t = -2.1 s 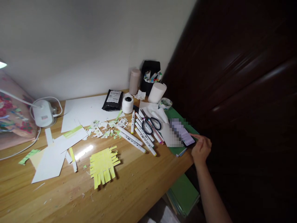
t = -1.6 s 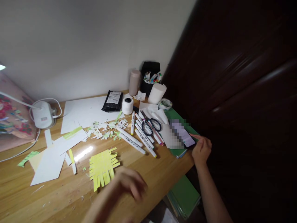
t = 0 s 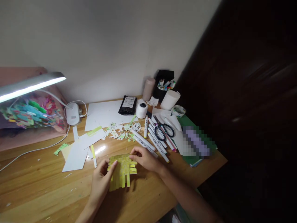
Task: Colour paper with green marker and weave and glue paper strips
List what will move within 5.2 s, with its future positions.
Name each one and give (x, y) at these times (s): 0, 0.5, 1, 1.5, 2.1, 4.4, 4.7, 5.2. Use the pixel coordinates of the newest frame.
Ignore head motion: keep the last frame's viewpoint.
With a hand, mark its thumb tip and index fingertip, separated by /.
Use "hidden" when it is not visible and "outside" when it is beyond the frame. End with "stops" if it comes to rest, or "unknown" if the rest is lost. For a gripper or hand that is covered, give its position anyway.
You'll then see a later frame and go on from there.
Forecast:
yellow woven paper mat: (121, 170) (116, 168) (116, 168) (117, 172) (114, 169) (112, 168) (116, 170) (126, 174)
left hand: (117, 162)/(113, 166) (118, 161)/(111, 163) (118, 161)/(109, 163) (119, 164)/(112, 168) (116, 161)/(108, 162) (114, 159)/(107, 161) (118, 160)/(109, 165) (117, 165)/(115, 173)
right hand: (128, 157)/(130, 158) (206, 144)/(206, 140) (208, 143)/(207, 140) (132, 166)/(133, 150) (201, 147)/(202, 143) (213, 146)/(207, 140) (182, 149)/(178, 143) (127, 160)/(131, 163)

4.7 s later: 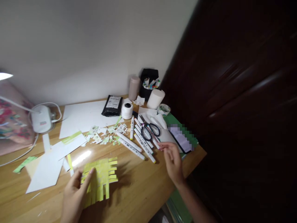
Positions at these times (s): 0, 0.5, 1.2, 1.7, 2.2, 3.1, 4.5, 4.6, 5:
yellow woven paper mat: (99, 179) (105, 186) (98, 181) (92, 173) (85, 163) (84, 155) (95, 155) stops
black scissors: (148, 129) (148, 129) (148, 129) (147, 129) (144, 135) (114, 174) stops
left hand: (97, 171)/(87, 178) (96, 177)/(94, 185) (90, 172)/(93, 175) (95, 172)/(90, 167) (91, 160)/(83, 155) (88, 152)/(83, 143) (98, 154)/(93, 146) stops
right hand: (166, 149)/(162, 144) (109, 169)/(114, 171) (128, 144)/(125, 143) (147, 133)/(148, 128) (141, 138)/(140, 136) (109, 172)/(102, 183) (110, 169)/(103, 182) (110, 169)/(103, 181) (109, 170)/(107, 183)

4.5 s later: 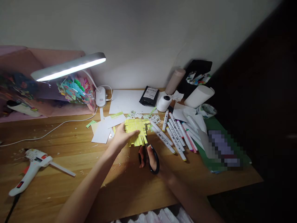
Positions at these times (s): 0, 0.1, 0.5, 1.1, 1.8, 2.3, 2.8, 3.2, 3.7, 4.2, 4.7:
yellow woven paper mat: (137, 131) (137, 131) (136, 131) (139, 134) (140, 135) (137, 130) (131, 136) (116, 132) (124, 137) (124, 136) (132, 138)
black scissors: (148, 152) (148, 153) (148, 152) (149, 152) (152, 150) (165, 135) (162, 136) (138, 163) (139, 161) (139, 163) (158, 139)
left hand: (140, 130)/(135, 124) (141, 131)/(135, 124) (141, 130)/(135, 124) (143, 134)/(137, 127) (145, 135)/(139, 129) (132, 128)/(132, 131) (131, 138)/(129, 136) (115, 132)/(113, 130) (124, 138)/(122, 137) (122, 137)/(121, 135) (135, 146)/(129, 138)
right hand: (147, 146)/(140, 153) (148, 145)/(140, 153) (147, 146)/(142, 156) (149, 144)/(143, 154) (152, 142)/(145, 155) (157, 136)/(158, 137) (160, 135)/(154, 138) (144, 159)/(136, 169) (143, 158)/(136, 166) (143, 160)/(135, 167) (145, 143)/(149, 141)

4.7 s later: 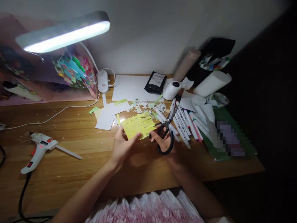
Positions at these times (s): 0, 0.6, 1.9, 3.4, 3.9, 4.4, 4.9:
yellow woven paper mat: (138, 125) (139, 129) (128, 126) (129, 130) (132, 132) (133, 133) (135, 134)
black scissors: (167, 127) (162, 136) (149, 150) (147, 151) (148, 150) (148, 149) (151, 143)
left hand: (141, 133)/(134, 126) (144, 134)/(140, 130) (135, 130)/(131, 123) (138, 134)/(135, 123) (139, 138)/(139, 128) (141, 139)/(140, 131) (142, 140)/(141, 134)
right hand: (151, 130)/(155, 129) (151, 135)/(152, 137) (147, 150)/(143, 157) (149, 148)/(141, 156) (149, 146)/(140, 155) (150, 145)/(141, 154) (152, 139)/(145, 149)

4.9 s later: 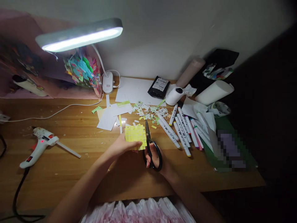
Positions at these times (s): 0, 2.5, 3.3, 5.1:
black scissors: (150, 147) (178, 123) stops
right hand: (153, 142)/(145, 152) (252, 167)/(244, 162) (252, 149)/(246, 138) (243, 145)/(234, 138)

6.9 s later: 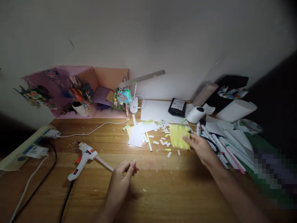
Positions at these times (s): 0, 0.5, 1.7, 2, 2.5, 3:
yellow woven paper mat: (180, 136) (166, 119) stops
white card with green coloured patch: (148, 127) (148, 126) (162, 159) (167, 161) stops
white marker with green ends: (200, 151) (200, 151) (195, 149) (187, 175) (198, 180) (240, 168)
left hand: (137, 163)/(138, 173) (146, 132)/(144, 127) (163, 160)/(153, 149) (178, 175)/(177, 159) (192, 198)/(193, 199) outside/(186, 221)
right hand: (179, 136)/(178, 139) (194, 137)/(194, 137) (195, 148)/(197, 148) (186, 162)/(184, 162) (189, 185)/(188, 184) (224, 158)/(208, 157)

